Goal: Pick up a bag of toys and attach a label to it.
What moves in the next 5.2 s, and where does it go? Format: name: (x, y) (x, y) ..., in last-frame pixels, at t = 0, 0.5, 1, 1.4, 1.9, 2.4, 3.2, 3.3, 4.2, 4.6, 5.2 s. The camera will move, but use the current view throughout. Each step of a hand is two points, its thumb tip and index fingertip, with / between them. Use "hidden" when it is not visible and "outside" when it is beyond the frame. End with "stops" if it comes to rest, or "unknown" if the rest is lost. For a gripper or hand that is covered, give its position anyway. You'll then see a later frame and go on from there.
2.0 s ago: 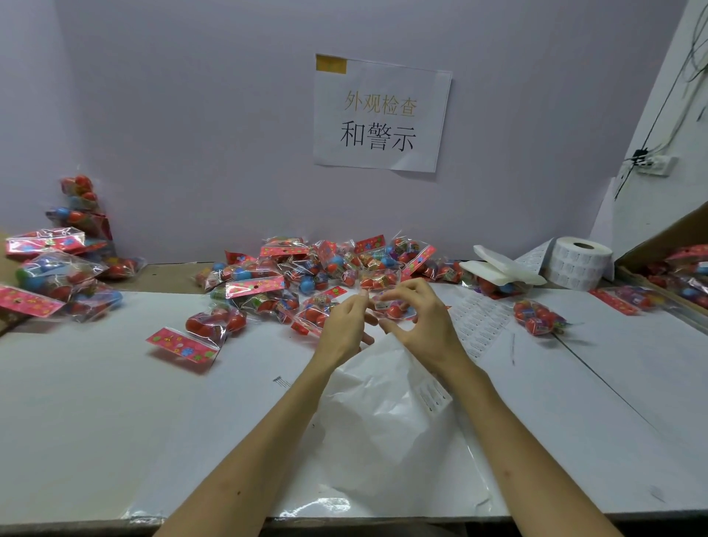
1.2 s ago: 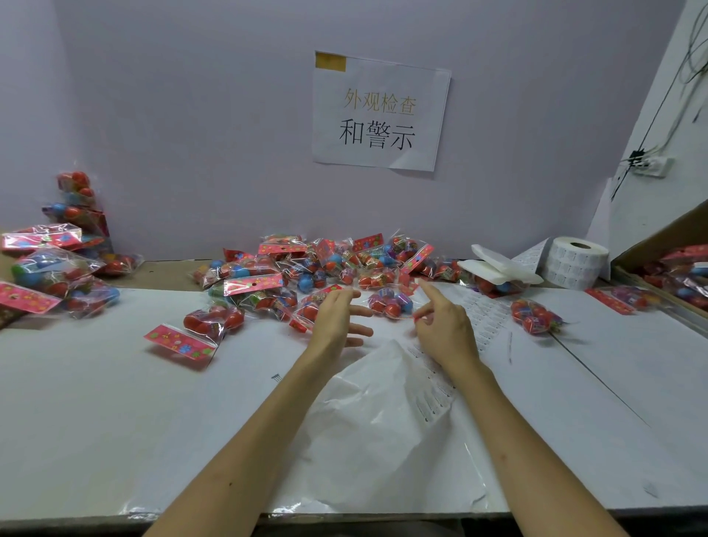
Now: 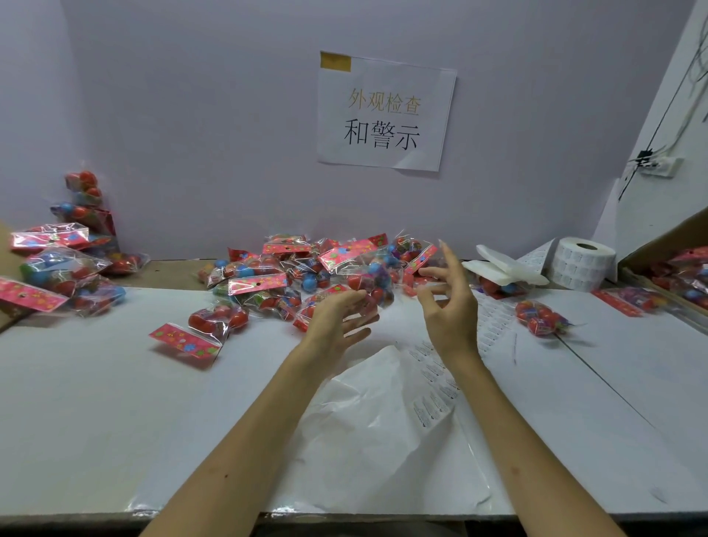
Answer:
toy bag with blue and red toys: (360, 279) (355, 282) (341, 277) (342, 278) (336, 285) (342, 277) (367, 272) (367, 274) stops
small white label: (440, 242) (406, 267) (381, 274) (376, 278) (372, 279) (375, 284) (388, 302) (386, 301) (384, 299) (384, 301) (388, 304)
left hand: (364, 294)/(367, 298) (358, 305)/(365, 302) (363, 287)/(361, 283) (364, 285)/(364, 280) (362, 285)/(362, 283) (361, 284)/(363, 284) (381, 291)/(363, 287) (390, 298)/(363, 286) (382, 309)/(368, 293) (389, 300)/(367, 285) (385, 302)/(366, 285)
right hand: (422, 283)/(444, 243) (412, 286)/(410, 263) (409, 286)/(382, 273) (404, 289)/(376, 275) (387, 300)/(378, 272) (404, 297)/(402, 283) (393, 289)/(384, 293) (393, 289)/(385, 294) (393, 292)/(381, 295) (385, 294)/(380, 293) (391, 289)/(379, 298)

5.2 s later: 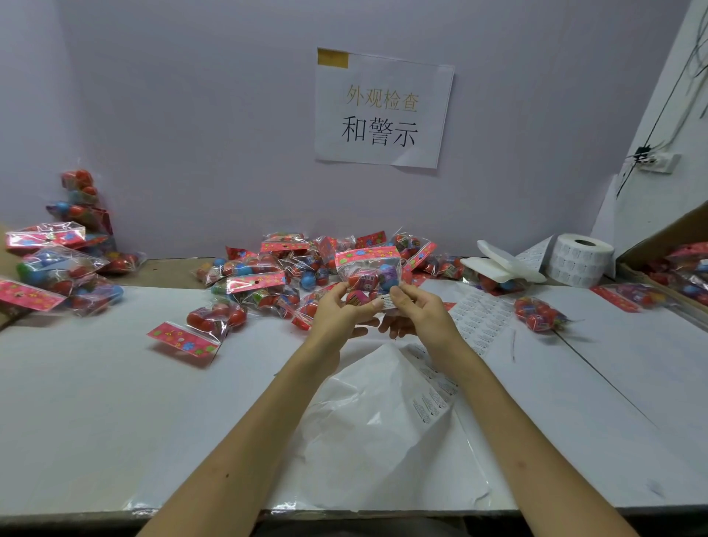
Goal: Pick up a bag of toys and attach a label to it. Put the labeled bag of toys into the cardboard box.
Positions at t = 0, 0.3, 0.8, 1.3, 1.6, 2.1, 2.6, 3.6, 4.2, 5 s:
toy bag with blue and red toys: (368, 276) (366, 275) (366, 276) (371, 275) (369, 272) (365, 276) (372, 287) (382, 312) (411, 285) (394, 307)
small white label: (387, 301) (387, 298) (382, 291) (387, 296) (388, 296) (381, 301) (382, 319) (392, 345) (409, 304) (363, 317)
left hand: (384, 299)/(365, 282) (383, 296)/(363, 283) (373, 293)/(373, 291) (381, 298)/(376, 295) (389, 292)/(379, 288) (375, 286)/(369, 293) (374, 306)/(372, 298) (380, 299)/(381, 306) (316, 250)/(341, 257) (379, 294)/(378, 304)
right hand: (390, 286)/(378, 296) (392, 287)/(377, 298) (390, 294)/(374, 292) (391, 288)/(379, 295) (391, 291)/(377, 290) (385, 297)/(372, 296) (391, 285)/(383, 290) (393, 293)/(390, 294) (428, 282)/(421, 283) (407, 290)/(404, 286)

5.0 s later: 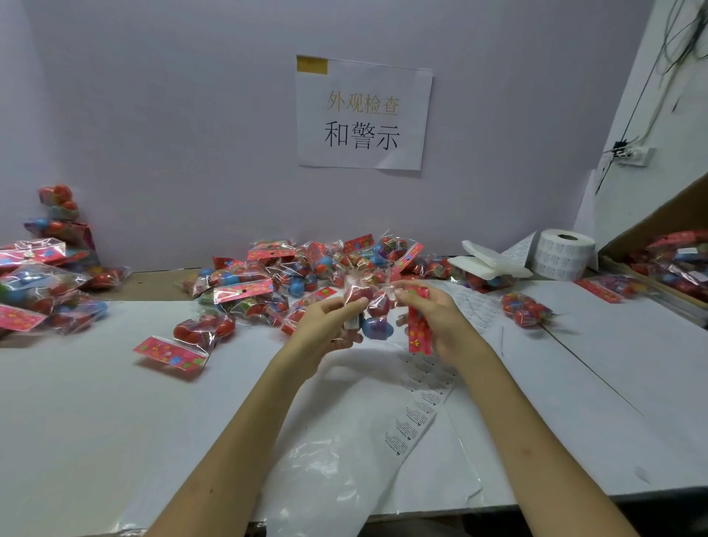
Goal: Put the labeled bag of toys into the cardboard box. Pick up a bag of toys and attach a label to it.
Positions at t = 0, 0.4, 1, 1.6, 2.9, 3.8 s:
toy bag with blue and red toys: (382, 310) (454, 258) hidden hidden hidden hidden
toy bag with red toys: hidden (376, 277) (376, 277) (365, 280) (368, 302) (362, 296)
left hand: (366, 298)/(366, 308) (346, 290)/(355, 294) (340, 295)/(345, 297) (339, 303)/(348, 300) (366, 309)/(361, 300) (356, 306)/(354, 299)
right hand: (394, 292)/(391, 289) (477, 257)/(483, 246) (453, 276)/(449, 266) (379, 295)/(377, 276) (388, 282)/(392, 262) (354, 326)/(360, 295)

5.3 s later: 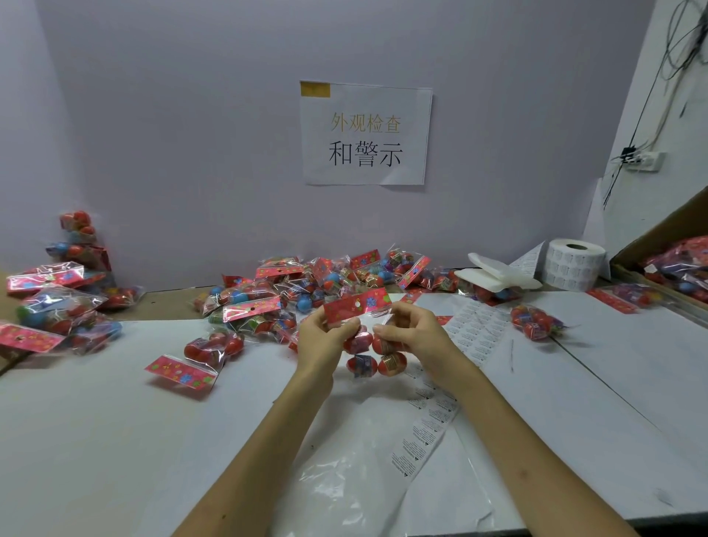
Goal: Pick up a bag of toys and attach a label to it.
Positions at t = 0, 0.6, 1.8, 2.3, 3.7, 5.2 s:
toy bag with red toys: (368, 338) (375, 327) (382, 321) (367, 321) (378, 335) (378, 335)
long white label backing strip: (376, 443) (376, 443) (376, 443) (376, 443) (400, 379) (390, 338)
left hand: (357, 320)/(352, 310) (366, 319)/(365, 318) (341, 306)/(340, 302) (390, 329)/(367, 308) (366, 324)/(362, 316) (376, 339)/(376, 329)
right hand: (371, 326)/(372, 318) (383, 310)/(381, 307) (392, 311)/(395, 316) (383, 306)/(380, 303) (408, 345)/(418, 323) (436, 298)/(427, 294)

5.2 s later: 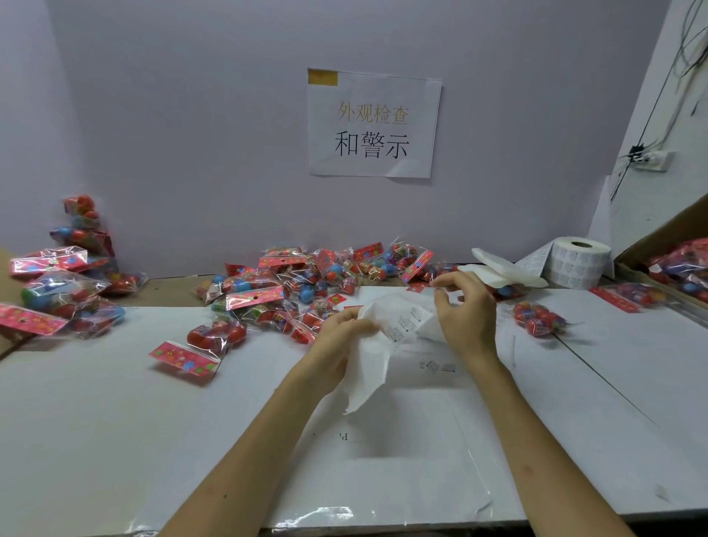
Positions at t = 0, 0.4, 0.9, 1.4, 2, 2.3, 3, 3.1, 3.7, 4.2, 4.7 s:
toy bag with red toys: (382, 327) (382, 327) (382, 327) (382, 327) (382, 327) (382, 327) (382, 327) (382, 327) (382, 327) (375, 326) (370, 290)
long white label backing strip: (393, 330) (369, 340) (371, 324) (377, 324) (386, 310) (405, 338) (386, 398) stops
small white label: hidden hidden hidden hidden hidden (449, 281) (395, 312) (393, 311) (386, 310) (411, 298) (410, 277)
left hand: (379, 331)/(379, 321) (365, 322)/(365, 315) (375, 323)/(366, 308) (382, 328)/(370, 303) (368, 329)/(359, 295) (384, 346)/(387, 306) (396, 315)/(394, 318) (392, 312)/(391, 315) (373, 318)/(380, 302) (369, 334)/(364, 316) (373, 313)/(361, 307)
right hand: (440, 292)/(431, 287) (386, 315)/(382, 310) (374, 321)/(382, 314) (385, 318)/(388, 320) (440, 286)/(433, 278) (450, 286)/(445, 276) (416, 309)/(398, 281) (411, 313)/(392, 286) (388, 306)/(392, 308) (390, 328)/(406, 298) (392, 307)/(414, 280)

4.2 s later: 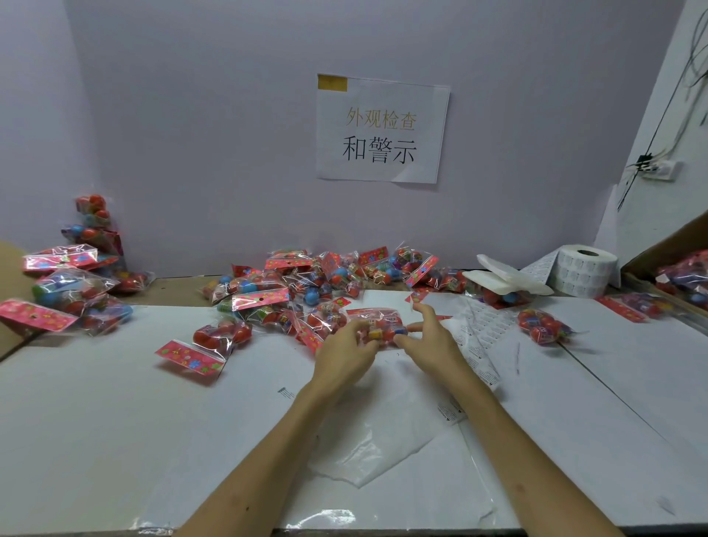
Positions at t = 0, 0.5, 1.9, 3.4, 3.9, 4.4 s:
toy bag with red toys: (379, 330) (376, 293) (337, 303) (362, 291) stops
small white label: (416, 302) (416, 281) (377, 303) (385, 320) (389, 319) (383, 319)
left hand: (374, 338)/(368, 320) (378, 317)/(365, 310) (365, 308)/(350, 305) (391, 319)/(370, 305) (392, 317)/(370, 305) (383, 307)/(365, 304)
right hand: (395, 332)/(411, 303) (397, 311)/(419, 284) (394, 317)/(384, 302) (390, 309)/(386, 315) (393, 306)/(390, 303) (389, 311)/(385, 302)

